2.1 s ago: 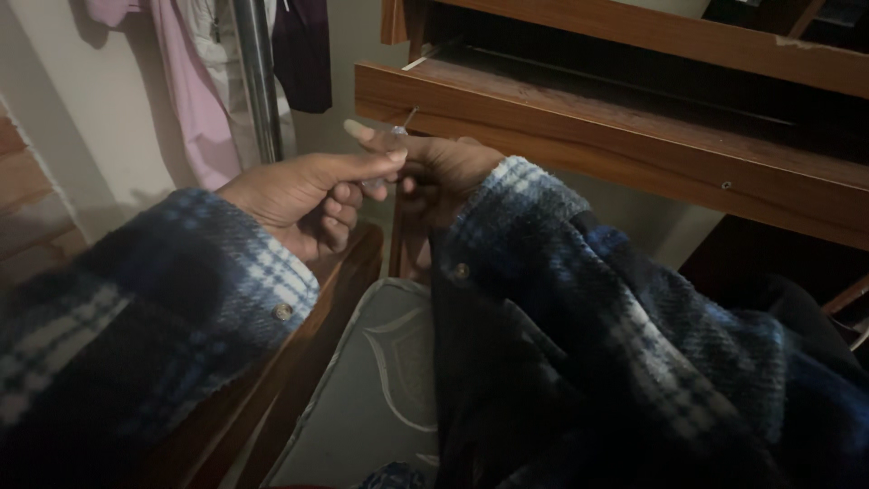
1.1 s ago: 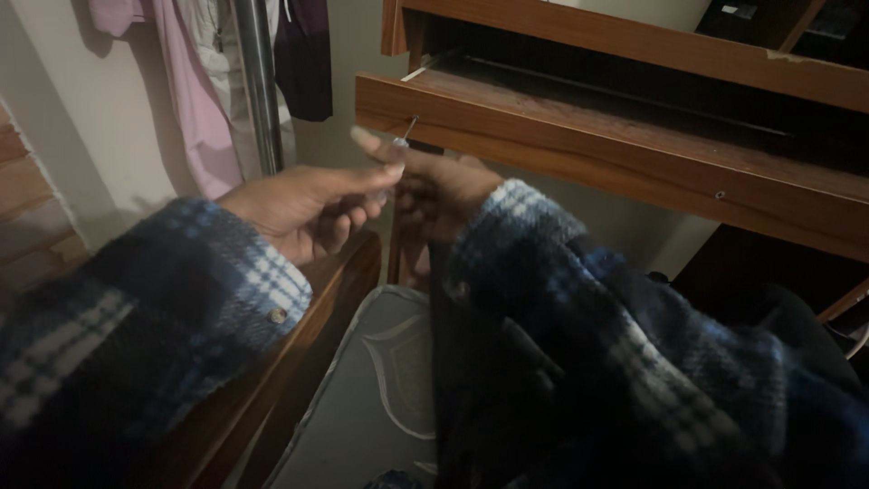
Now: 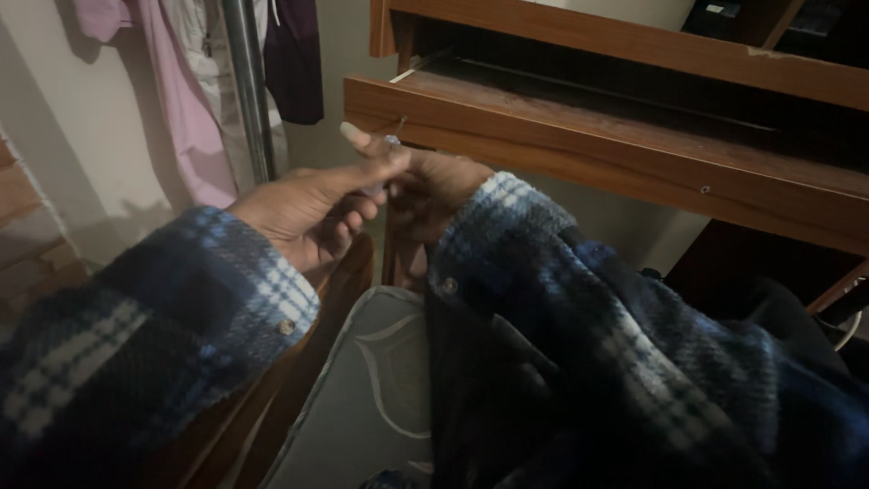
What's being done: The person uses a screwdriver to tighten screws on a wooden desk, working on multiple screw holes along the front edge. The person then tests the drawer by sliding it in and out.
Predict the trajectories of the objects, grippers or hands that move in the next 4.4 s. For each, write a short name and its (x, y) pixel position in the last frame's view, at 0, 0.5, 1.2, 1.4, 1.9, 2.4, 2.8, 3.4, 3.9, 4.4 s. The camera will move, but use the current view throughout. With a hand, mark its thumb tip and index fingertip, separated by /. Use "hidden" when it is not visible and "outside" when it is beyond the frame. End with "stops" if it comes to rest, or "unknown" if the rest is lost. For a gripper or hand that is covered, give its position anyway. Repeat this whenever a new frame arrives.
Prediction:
clear-handled screwdriver: (388, 149) (377, 151) (388, 150) (376, 142) (381, 139) (370, 151) (366, 158) (370, 155) (388, 180) (772, 175)
left hand: (388, 161)/(380, 195) (362, 142)/(394, 178) (381, 143)/(379, 173) (360, 123)/(386, 174) (366, 126)/(383, 144) (364, 136)/(374, 162) (361, 146)/(363, 165) (379, 143)/(360, 180) (360, 127)/(358, 201) (375, 220)/(390, 250)
right hand: (372, 137)/(374, 176) (377, 132)/(371, 171) (371, 116)/(375, 147) (385, 120)/(384, 148) (389, 113)/(384, 146) (363, 104)/(383, 151) (371, 114)/(394, 164) (376, 115)/(371, 169) (378, 146)/(396, 198) (738, 196)/(711, 210)

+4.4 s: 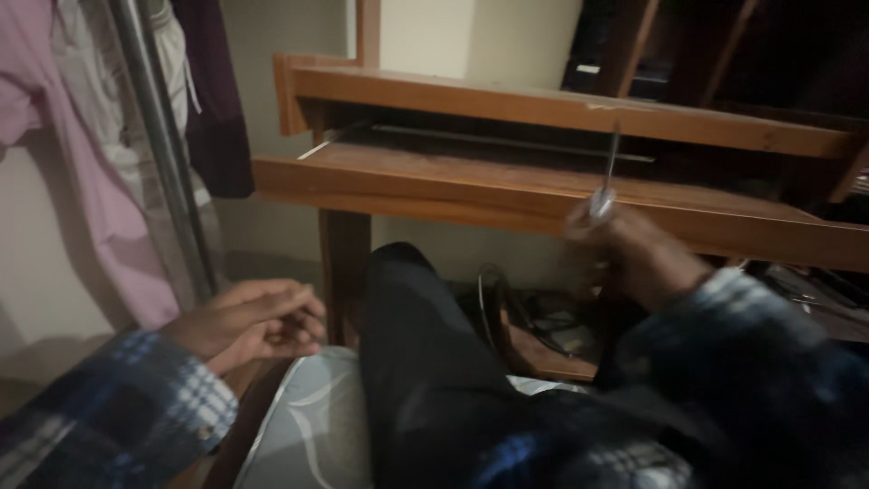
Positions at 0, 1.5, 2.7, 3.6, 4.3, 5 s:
clear-handled screwdriver: (604, 194) (658, 93) stops
wooden sliding drawer: (550, 206) (593, 209) (566, 182) (589, 221) (571, 186) (552, 180)
left hand: (291, 283)/(311, 307) (437, 182)/(423, 127) (381, 183)/(397, 145) (291, 178)/(266, 181) (315, 144)/(303, 160) (421, 237)/(402, 164)
right hand: (584, 214)/(573, 227) (757, 227)/(756, 173) (727, 226)/(740, 178) outside/(851, 254) (852, 204)/(835, 239) (656, 245)/(713, 184)

